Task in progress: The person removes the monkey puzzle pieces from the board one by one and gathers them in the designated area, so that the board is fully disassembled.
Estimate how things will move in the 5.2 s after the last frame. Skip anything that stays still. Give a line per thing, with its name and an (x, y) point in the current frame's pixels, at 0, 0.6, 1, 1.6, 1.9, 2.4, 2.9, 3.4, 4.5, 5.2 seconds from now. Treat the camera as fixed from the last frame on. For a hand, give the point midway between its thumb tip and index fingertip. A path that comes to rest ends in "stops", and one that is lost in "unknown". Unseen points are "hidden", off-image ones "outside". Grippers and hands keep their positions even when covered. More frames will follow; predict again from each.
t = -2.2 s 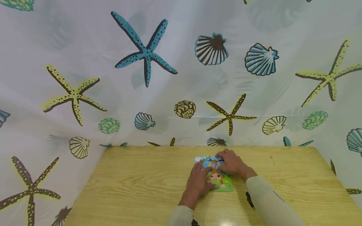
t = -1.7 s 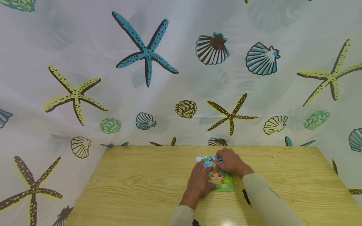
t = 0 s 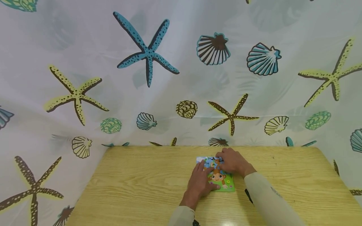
blue puzzle piece with branch and monkey tail: (213, 162) (213, 161) (218, 159) (252, 163) (256, 164) (259, 165) stops
right hand: (205, 156) (204, 156) (206, 155) (237, 155) (240, 156) (218, 155) (207, 157) stops

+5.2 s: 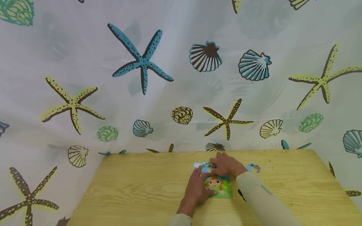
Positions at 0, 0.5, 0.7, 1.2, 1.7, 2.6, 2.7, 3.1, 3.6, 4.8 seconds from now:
blue corner puzzle piece with dark branch: (219, 167) (218, 167) (219, 166) (231, 167) (256, 180) (259, 183) stops
blue corner puzzle piece with cloud and leaves: (200, 166) (200, 166) (200, 166) (200, 166) (200, 166) (200, 166) (200, 166) (200, 166) (200, 166) (208, 164)
left hand: (201, 175) (201, 175) (201, 175) (201, 175) (201, 175) (200, 174) (199, 173) (191, 170) stops
right hand: (202, 163) (202, 163) (203, 161) (214, 161) (236, 170) (213, 169) (210, 169) (201, 168) (193, 167) (202, 158)

